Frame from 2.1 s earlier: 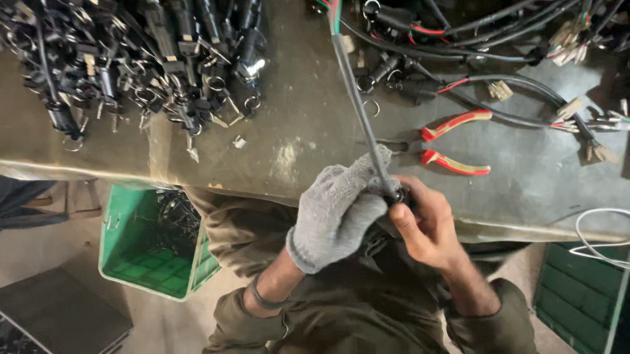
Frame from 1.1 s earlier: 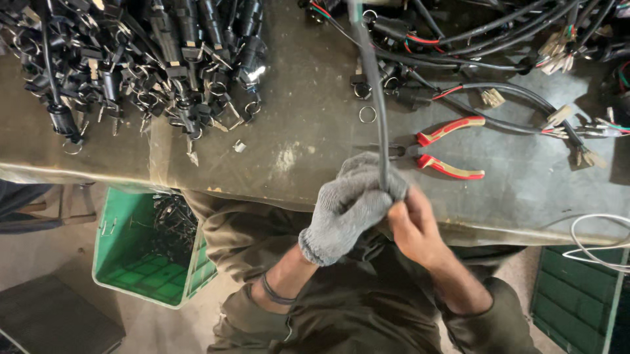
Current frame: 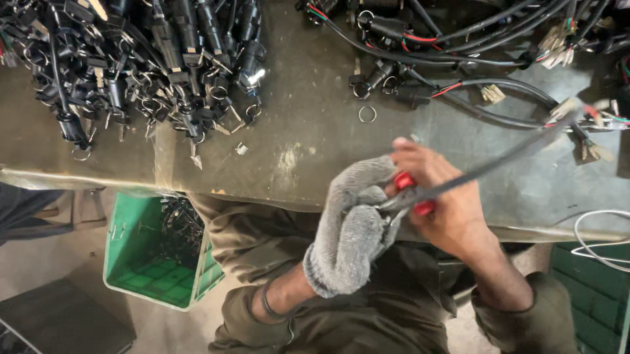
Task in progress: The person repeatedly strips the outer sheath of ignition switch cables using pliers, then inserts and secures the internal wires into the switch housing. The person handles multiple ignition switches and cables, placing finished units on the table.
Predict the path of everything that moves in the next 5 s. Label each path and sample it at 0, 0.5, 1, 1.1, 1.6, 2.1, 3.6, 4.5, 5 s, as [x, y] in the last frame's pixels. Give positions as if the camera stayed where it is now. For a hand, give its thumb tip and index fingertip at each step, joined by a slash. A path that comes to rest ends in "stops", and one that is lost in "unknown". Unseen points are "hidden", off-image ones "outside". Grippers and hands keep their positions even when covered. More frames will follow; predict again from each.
red and yellow pliers: [409, 195] [410, 195] [416, 207] [413, 205] [411, 211] [404, 172] [424, 154] stops
black ignition switch with cable: [448, 185] [432, 168] [431, 148] [433, 147] [446, 219] hidden hidden hidden hidden
black ignition switch with cable: hidden hidden hidden hidden hidden hidden [320, 265] [493, 279] [377, 201]
left hand: [374, 219]/[374, 173] [391, 236]/[375, 168] [381, 219]/[380, 179] [372, 214]/[379, 174] [400, 268]/[408, 208] [360, 187]/[346, 137] [364, 201]/[369, 178] [479, 311]/[484, 276] [366, 192]/[396, 208]
right hand: [403, 199]/[403, 176] [400, 204]/[405, 181] [406, 210]/[417, 190] [403, 206]/[418, 191] [385, 213]/[401, 197] [381, 184]/[410, 151] [349, 278]/[350, 251] outside/[613, 283] [536, 122]/[528, 94]

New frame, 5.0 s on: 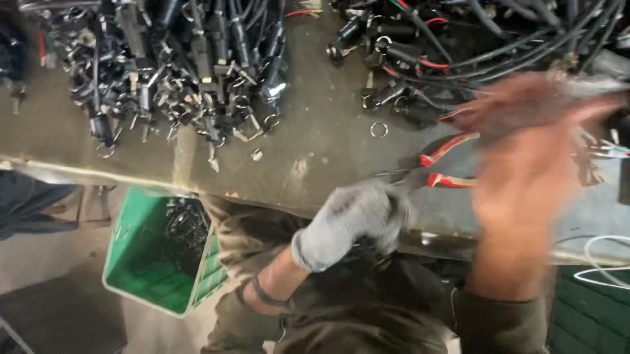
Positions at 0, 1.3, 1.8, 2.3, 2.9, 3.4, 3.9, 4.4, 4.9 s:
red and yellow pliers: [431, 170] [431, 170] [431, 170] [431, 170] [431, 170] [431, 170] [431, 170] [432, 208] [421, 210]
black ignition switch with cable: [386, 211] [325, 191] [316, 211] [320, 188] [366, 173] [362, 197] [374, 122] [442, 163] [432, 192]
left hand: [376, 202]/[403, 219] [390, 210]/[369, 184] [388, 231]/[383, 211] [382, 217]/[369, 192] [396, 238]/[405, 202] [394, 248]/[399, 238] [359, 189]/[376, 168] [380, 216]/[399, 192] [394, 257]/[396, 186]
right hand: [537, 147]/[529, 121] [400, 216]/[397, 190] [392, 224]/[389, 200] [386, 220]/[387, 197] [402, 222]/[393, 223] [397, 249]/[377, 236] [404, 211]/[426, 157] [411, 216]/[418, 189] [400, 213]/[416, 195]

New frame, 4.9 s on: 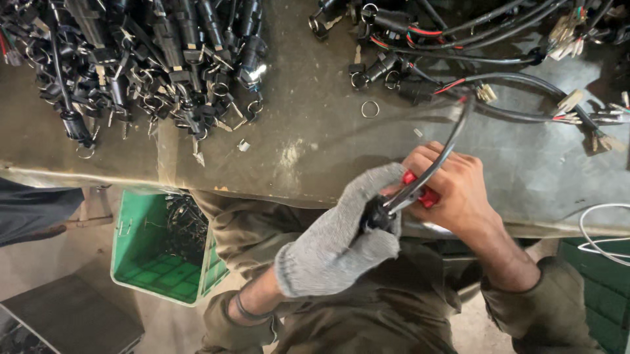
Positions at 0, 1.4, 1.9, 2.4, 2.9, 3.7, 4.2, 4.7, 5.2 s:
red and yellow pliers: [417, 191] [421, 205] [424, 141] stops
black ignition switch with cable: [428, 173] [447, 185] [140, 100] hidden hidden hidden hidden hidden hidden
black ignition switch with cable: hidden hidden hidden [476, 62] [459, 121] [395, 184] [454, 259] [372, 120] [337, 200]
left hand: [391, 243]/[390, 169] [397, 248]/[401, 180] [191, 117]/[146, 83] [378, 137]/[360, 83] [356, 188]/[366, 172] [370, 175]/[370, 161] [478, 296]/[472, 258] [331, 185]/[364, 173] [386, 210]/[380, 180]
right hand: [397, 194]/[413, 175] [387, 196]/[402, 180] [423, 128]/[453, 83] [445, 118]/[427, 104] [442, 152]/[413, 149] [384, 197]/[389, 197] [518, 228]/[477, 230] [417, 139]/[401, 127] [396, 210]/[402, 164]

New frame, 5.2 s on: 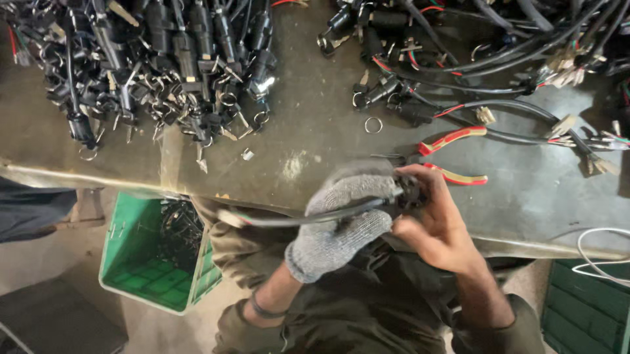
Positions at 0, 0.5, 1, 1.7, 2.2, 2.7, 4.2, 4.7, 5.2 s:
red and yellow pliers: [428, 158] [428, 158] [428, 158] [428, 158] [428, 158] [454, 169] [422, 220] [410, 214] [407, 208]
black ignition switch with cable: [340, 213] [327, 192] [373, 140] [334, 231] [371, 121] [421, 150] [456, 156] [454, 149] [453, 165]
left hand: [388, 225]/[383, 195] [390, 217]/[375, 189] [390, 219]/[387, 178] [387, 258]/[399, 235] [390, 208]/[394, 163] [382, 210]/[390, 191] [380, 228]/[394, 191] [387, 231]/[384, 175] [382, 231]/[381, 186]
right hand: [397, 226]/[404, 180] [405, 213]/[402, 187] [410, 208]/[393, 196] [404, 234]/[375, 226] [403, 192]/[406, 174] [431, 186]/[455, 153] [411, 222]/[424, 207] [389, 218]/[405, 203] [390, 212]/[399, 194]

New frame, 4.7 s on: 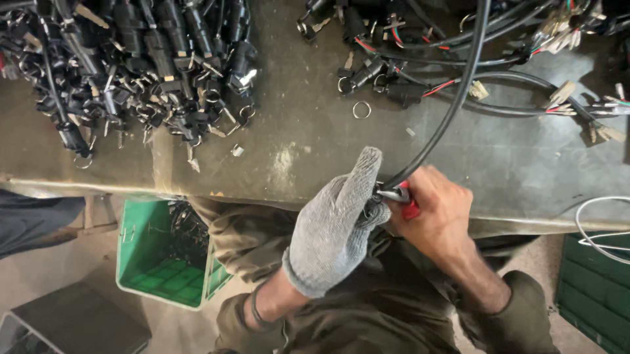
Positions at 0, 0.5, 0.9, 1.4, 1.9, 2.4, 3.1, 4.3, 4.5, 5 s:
red and yellow pliers: [404, 198] [399, 191] [419, 147] stops
black ignition switch with cable: [443, 126] [444, 143] [220, 106] hidden hidden hidden hidden hidden hidden hidden
black ignition switch with cable: hidden hidden hidden [428, 56] [415, 139] [420, 179] [454, 259] [316, 201] [314, 199] [332, 180]
left hand: [381, 216]/[371, 159] [377, 216]/[370, 170] [252, 135]/[222, 103] [361, 116]/[350, 57] [389, 225]/[398, 196] [366, 166]/[389, 153] [451, 291]/[466, 285] [382, 211]/[357, 165] [383, 214]/[362, 174] [379, 209]/[373, 178]
right hand: [385, 203]/[401, 186] [387, 196]/[394, 178] [398, 163]/[423, 117] [454, 68]/[451, 60] [434, 157]/[408, 146] [418, 216]/[423, 197] [546, 255]/[526, 233] [400, 197]/[388, 170] [399, 199]/[386, 171] [391, 192]/[381, 180]

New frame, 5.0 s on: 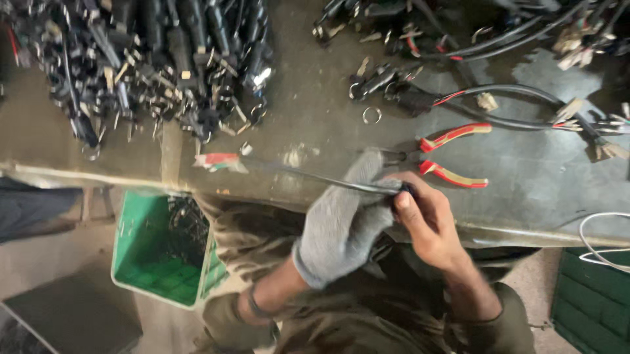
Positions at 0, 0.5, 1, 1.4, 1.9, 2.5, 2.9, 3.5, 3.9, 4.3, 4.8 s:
red and yellow pliers: [429, 156] [429, 156] [429, 156] [427, 158] [421, 193] [416, 203] [420, 211] [408, 216] [409, 211] [420, 215] [409, 209]
black ignition switch with cable: [340, 183] [335, 172] [347, 142] [367, 118] [448, 166] [419, 153] [432, 153] [435, 149] [437, 153] [452, 215] [438, 150]
left hand: [386, 213]/[382, 183] [388, 224]/[397, 194] [393, 213]/[398, 195] [357, 181]/[373, 164] [374, 211]/[383, 172] [393, 229]/[375, 170] [391, 225]/[379, 172] [376, 217]/[380, 172] [384, 222]/[380, 164] [401, 266]/[410, 200] [381, 223]/[374, 165]
right hand: [397, 198]/[387, 186] [391, 212]/[386, 206] [397, 209]/[394, 188] [417, 183]/[436, 139] [413, 204]/[412, 180] [409, 214]/[416, 189] [410, 211]/[422, 196] [395, 222]/[410, 205] [400, 211]/[411, 200] [377, 208]/[400, 198] [395, 202]/[410, 192]

